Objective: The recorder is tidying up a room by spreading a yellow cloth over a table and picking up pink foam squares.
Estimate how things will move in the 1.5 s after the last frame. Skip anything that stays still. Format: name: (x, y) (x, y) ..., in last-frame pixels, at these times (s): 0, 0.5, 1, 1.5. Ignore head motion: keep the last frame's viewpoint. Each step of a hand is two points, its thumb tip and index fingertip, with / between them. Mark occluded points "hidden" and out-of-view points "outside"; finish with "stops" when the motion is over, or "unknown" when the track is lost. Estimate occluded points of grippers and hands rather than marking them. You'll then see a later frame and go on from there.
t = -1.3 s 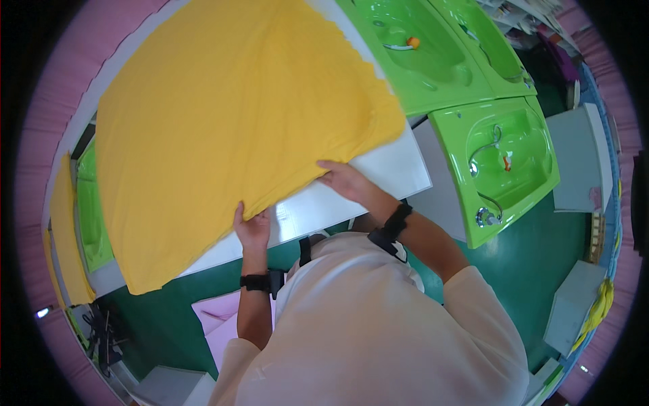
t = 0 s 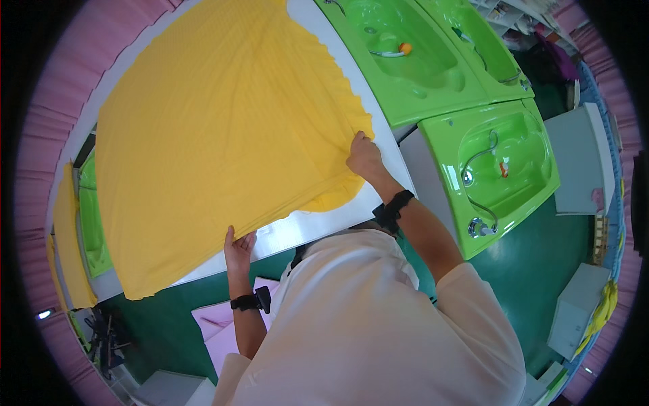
right hand: (352, 156)/(361, 137) (360, 160)/(371, 151) (364, 159)/(367, 153) (363, 162)/(352, 154)

